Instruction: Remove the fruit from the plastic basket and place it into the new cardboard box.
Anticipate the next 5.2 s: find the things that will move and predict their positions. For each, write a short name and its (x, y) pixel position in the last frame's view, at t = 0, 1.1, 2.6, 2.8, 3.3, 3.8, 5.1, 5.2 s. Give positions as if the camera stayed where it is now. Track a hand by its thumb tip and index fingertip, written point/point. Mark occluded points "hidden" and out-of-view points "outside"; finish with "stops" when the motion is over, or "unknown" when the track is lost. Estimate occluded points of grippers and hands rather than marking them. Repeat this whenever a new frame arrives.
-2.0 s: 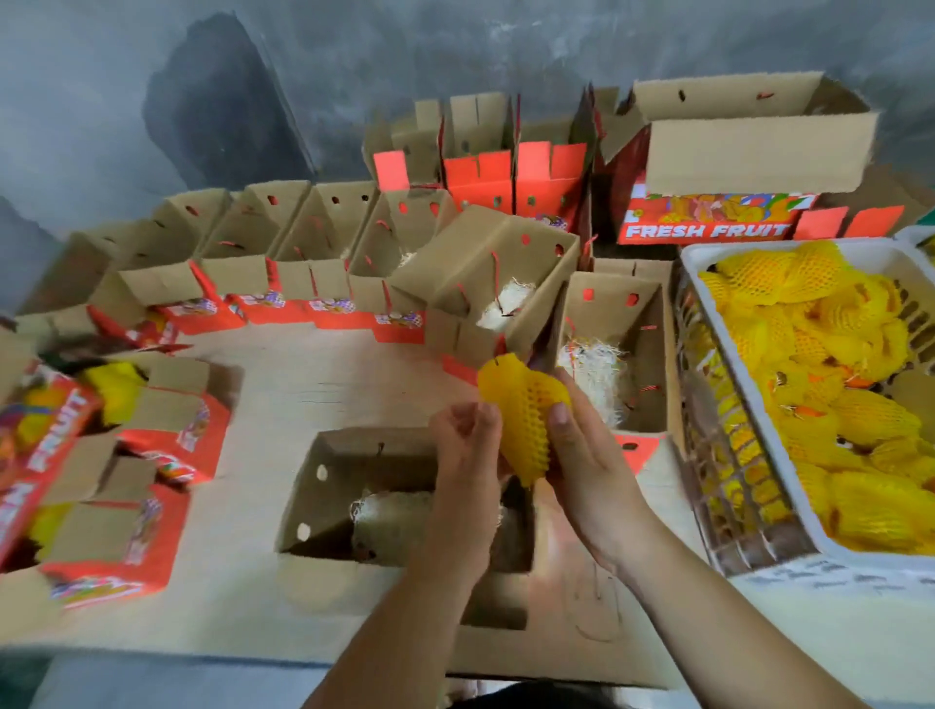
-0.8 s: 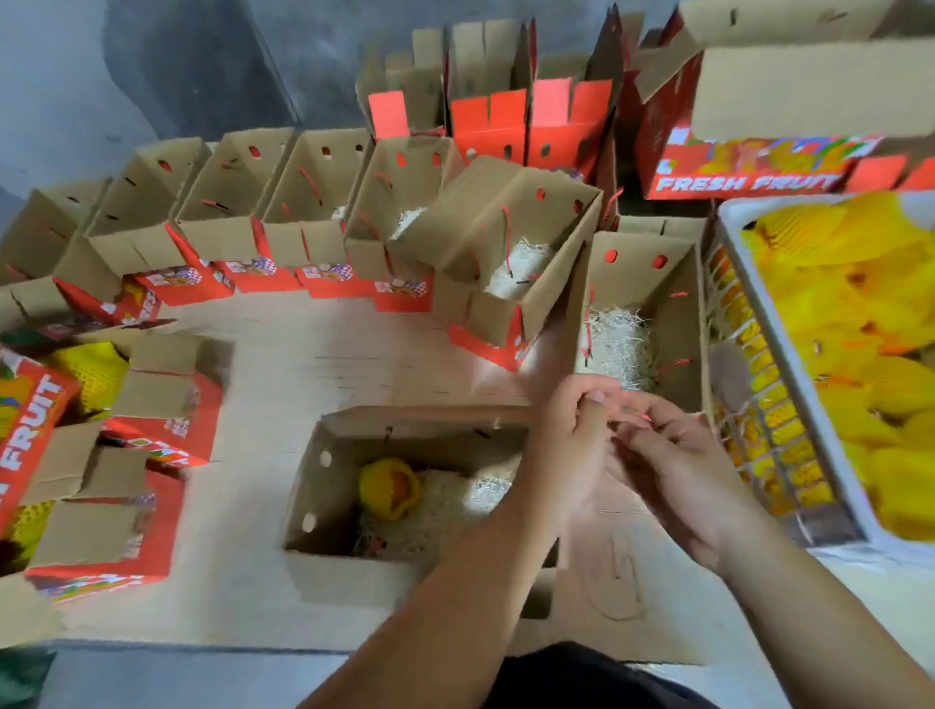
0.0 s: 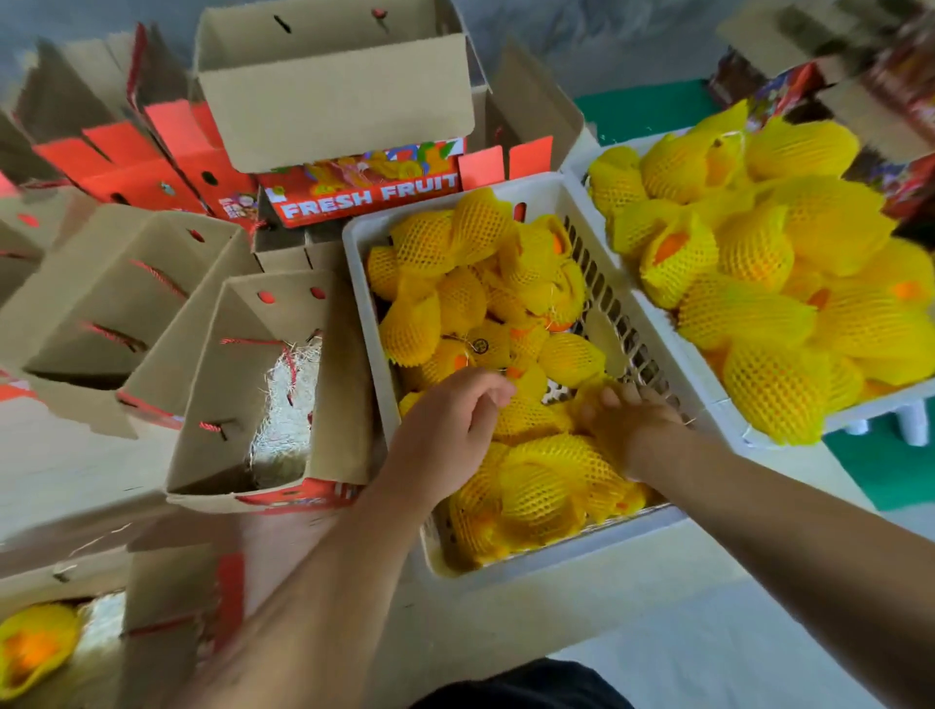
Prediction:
orange fruit in yellow foam net: hidden (567, 430) (593, 412) (592, 408) (593, 412) (587, 408) (93, 636) (89, 636)
orange fruit in yellow foam net: (541, 490) (541, 490) (541, 490) (541, 490) (541, 490) (532, 472) outside outside
left hand: (488, 393)/(509, 389) (531, 524)/(541, 465) (468, 537)/(523, 506) (464, 526)/(515, 491) (469, 549)/(519, 497) (524, 456)/(504, 389) outside outside
right hand: (623, 450)/(586, 399) (574, 471)/(558, 399) (574, 374)/(579, 377) (573, 378)/(578, 378) (570, 381)/(572, 380) (565, 376)/(562, 378) outside/(19, 639) outside/(40, 611)

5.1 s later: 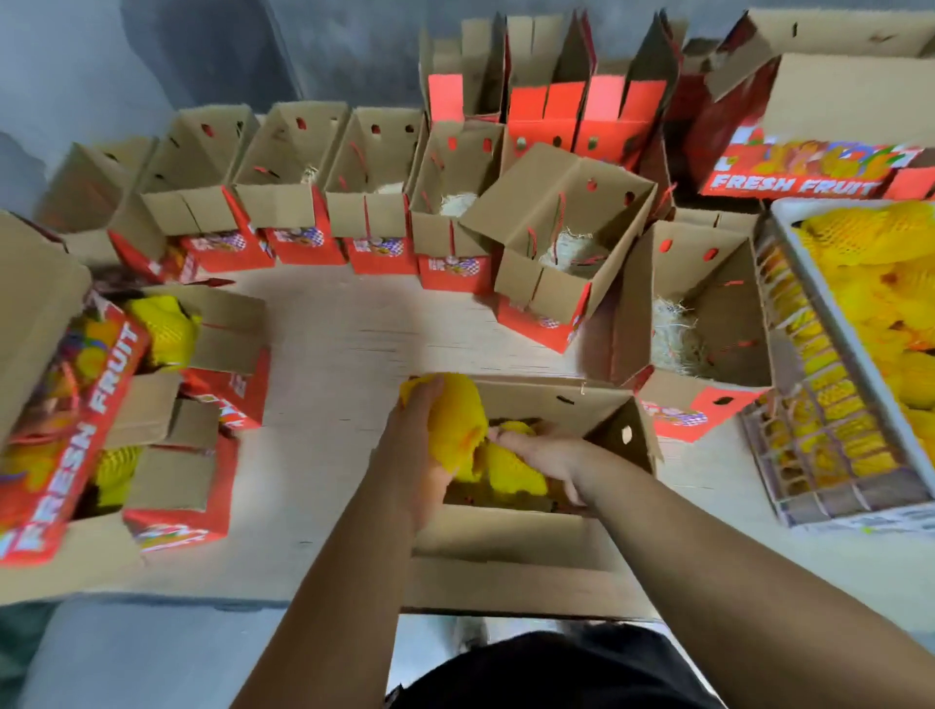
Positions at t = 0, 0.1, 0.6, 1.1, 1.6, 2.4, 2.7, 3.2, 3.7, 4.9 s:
orange fruit in yellow foam net: (511, 462) (501, 462) (565, 447) (565, 447) hidden hidden hidden hidden hidden hidden
orange fruit in yellow foam net: (450, 421) (464, 433) (527, 455) stops
left hand: (444, 377)/(441, 388) (454, 391)/(447, 397) (494, 396)/(505, 398) (771, 380)/(781, 388) outside/(932, 378) outside (932, 396)/(908, 364) outside outside outside
right hand: (488, 428)/(508, 438) (492, 413)/(513, 424) (573, 433)/(563, 383) (770, 386)/(756, 358) outside outside outside outside outside outside

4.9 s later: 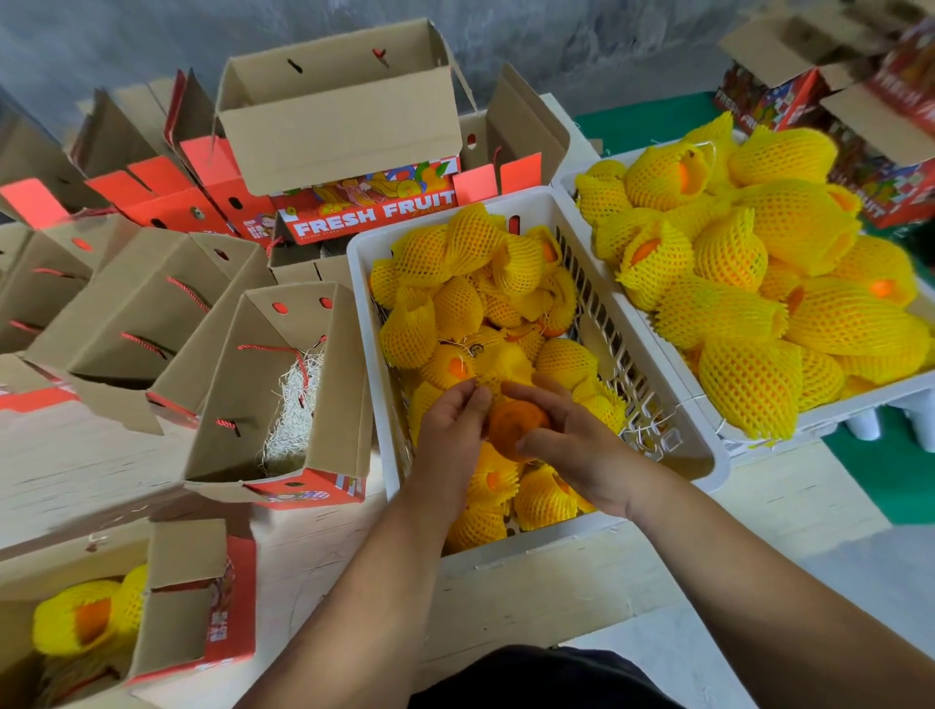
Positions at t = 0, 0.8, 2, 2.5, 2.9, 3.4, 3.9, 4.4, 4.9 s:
orange fruit: (516, 427) (541, 422) (390, 384) (181, 469) (94, 567) (2, 670) hidden hidden hidden
yellow foam net sleeve: (501, 380) (518, 399) (393, 385) (191, 467) (104, 564) (11, 667) hidden hidden hidden
orange fruit in yellow foam net: (430, 409) (430, 409) hidden (228, 431) outside (27, 651) (102, 643) (108, 646) (114, 648)
left hand: (481, 385)/(486, 374) (516, 410)/(521, 399) (409, 373)/(395, 362) (168, 439)/(206, 415) unknown
right hand: (511, 446)/(495, 385) (526, 383)/(538, 401) (409, 450)/(431, 375) (211, 478)/(271, 383) outside (35, 701)/(57, 623) (122, 632)/(142, 598) (110, 545)/(106, 506) (486, 400)/(481, 371)

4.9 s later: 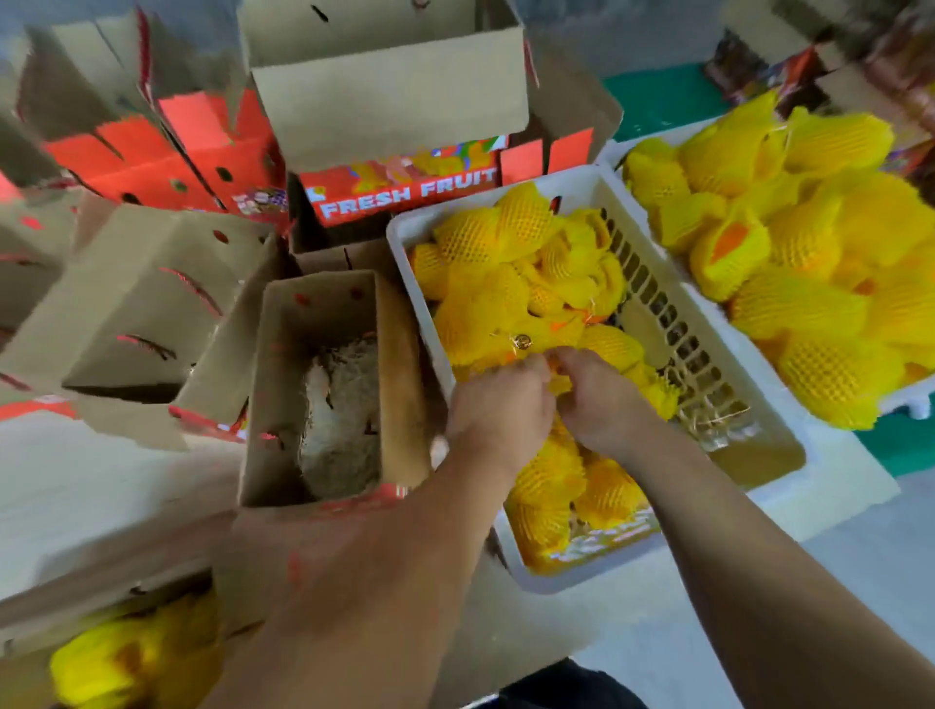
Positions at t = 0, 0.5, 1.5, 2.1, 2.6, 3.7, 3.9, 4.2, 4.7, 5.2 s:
orange fruit in yellow foam net: (465, 327) (458, 329) (264, 464) outside (129, 697) hidden hidden (145, 707) stops
left hand: (548, 381)/(543, 374) (529, 366)/(515, 350) (293, 512)/(249, 453) outside/(0, 660) (35, 673)/(68, 649) (514, 485)/(512, 480) (549, 405)/(539, 403) (515, 399)/(511, 403) (540, 418)/(513, 321) (562, 398)/(507, 341)
right hand: (559, 397)/(547, 366) (466, 330)/(469, 319) (266, 471)/(280, 445) outside/(67, 565) (155, 682)/(156, 666) (508, 507)/(504, 469) (570, 445)/(568, 399) (499, 397)/(490, 337) (518, 379)/(520, 346) (521, 474)/(511, 447)

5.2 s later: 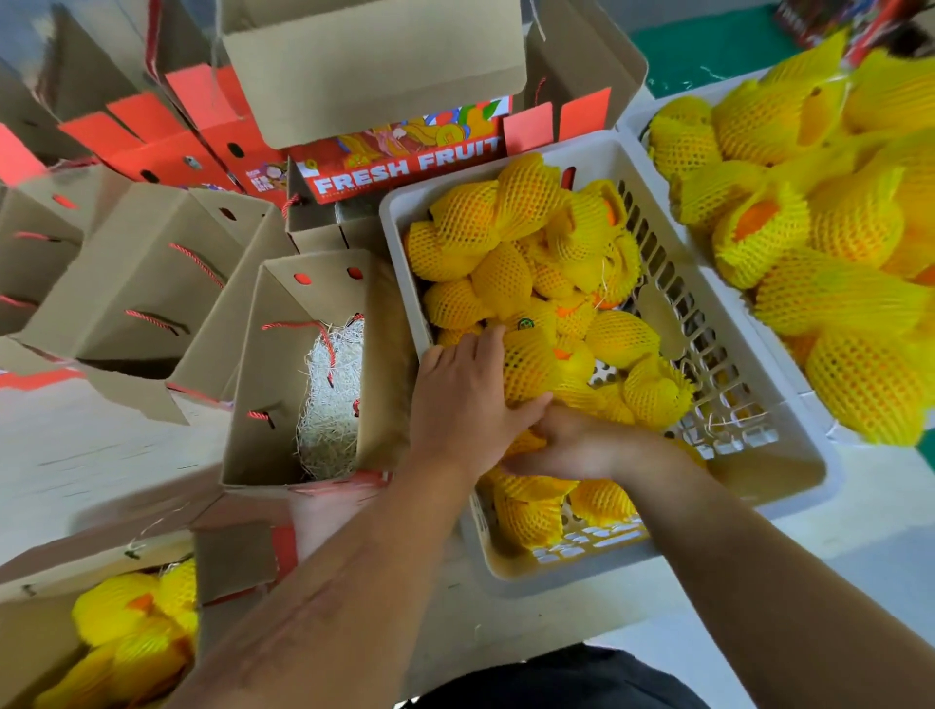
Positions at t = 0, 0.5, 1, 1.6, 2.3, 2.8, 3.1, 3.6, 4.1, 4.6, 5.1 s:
orange fruit in yellow foam net: (526, 365) (521, 352) (436, 369) (65, 540) (89, 603) (37, 643) (57, 643) stops
orange fruit in yellow foam net: (561, 403) (562, 405) (515, 376) (119, 558) (101, 624) (143, 590) (125, 605) stops
orange fruit in yellow foam net: hidden hidden hidden hidden hidden hidden hidden hidden (515, 385) (533, 394) (542, 390)
left hand: (548, 391)/(495, 328) (560, 380)/(495, 322) (444, 353)/(431, 328) outside/(10, 513) (12, 614)/(56, 601) (22, 622)/(19, 606) (112, 576)/(115, 568) (504, 423)/(506, 422) (524, 404)/(507, 381) (545, 422)/(521, 347) (563, 416)/(515, 355)
right hand: (505, 468)/(500, 438) (550, 367)/(553, 364) (486, 363)/(484, 328) (23, 552)/(67, 524) (56, 628)/(103, 585) (109, 620)/(173, 545) (116, 589)/(98, 551) (532, 440)/(530, 402) (522, 398)/(568, 365) (560, 337)/(565, 331) (548, 385)/(577, 356)

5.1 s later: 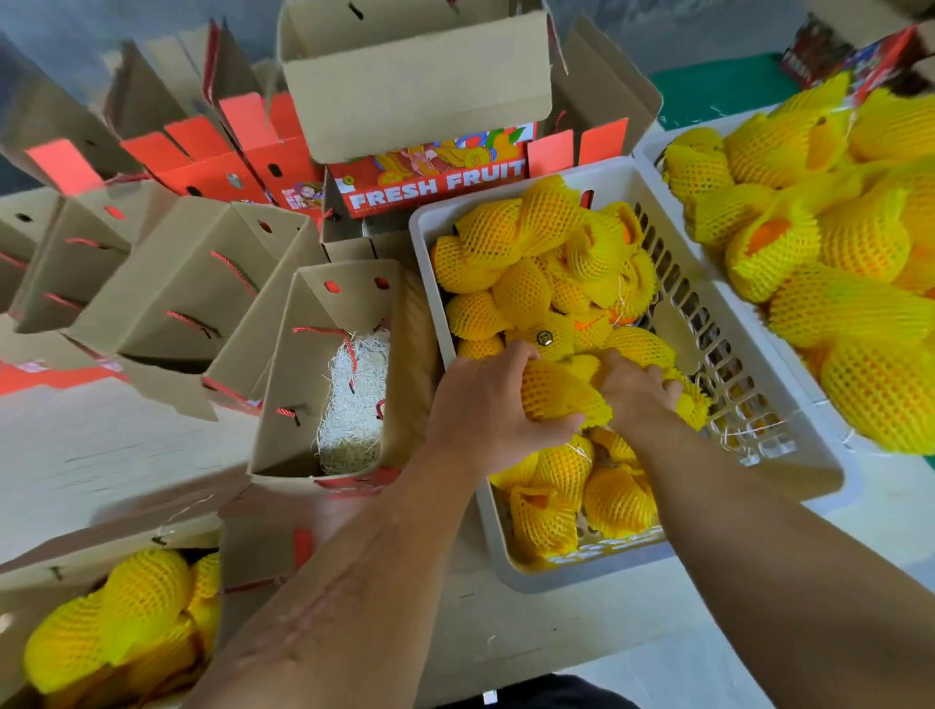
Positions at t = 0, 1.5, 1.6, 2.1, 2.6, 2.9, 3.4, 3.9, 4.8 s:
orange fruit in yellow foam net: (562, 392) outside outside (37, 640) (19, 682) hidden hidden hidden hidden
orange fruit in yellow foam net: (595, 371) (178, 575) (179, 575) (183, 577) stops
orange fruit in yellow foam net: hidden hidden hidden hidden hidden hidden (537, 394) (536, 385) (560, 377)
left hand: (582, 415)/(536, 359) outside/(0, 552) outside/(38, 547) (27, 645)/(69, 611) (6, 618)/(49, 595) (164, 567)/(170, 567) (549, 399)/(530, 410) (550, 406)/(526, 387) (576, 393)/(530, 344)
right hand: (566, 393)/(593, 369) (62, 613)/(124, 554) outside/(15, 590) outside (13, 703)/(40, 639) (173, 573)/(154, 552) (641, 437)/(632, 403) (603, 455)/(591, 393) (554, 492)/(539, 419)

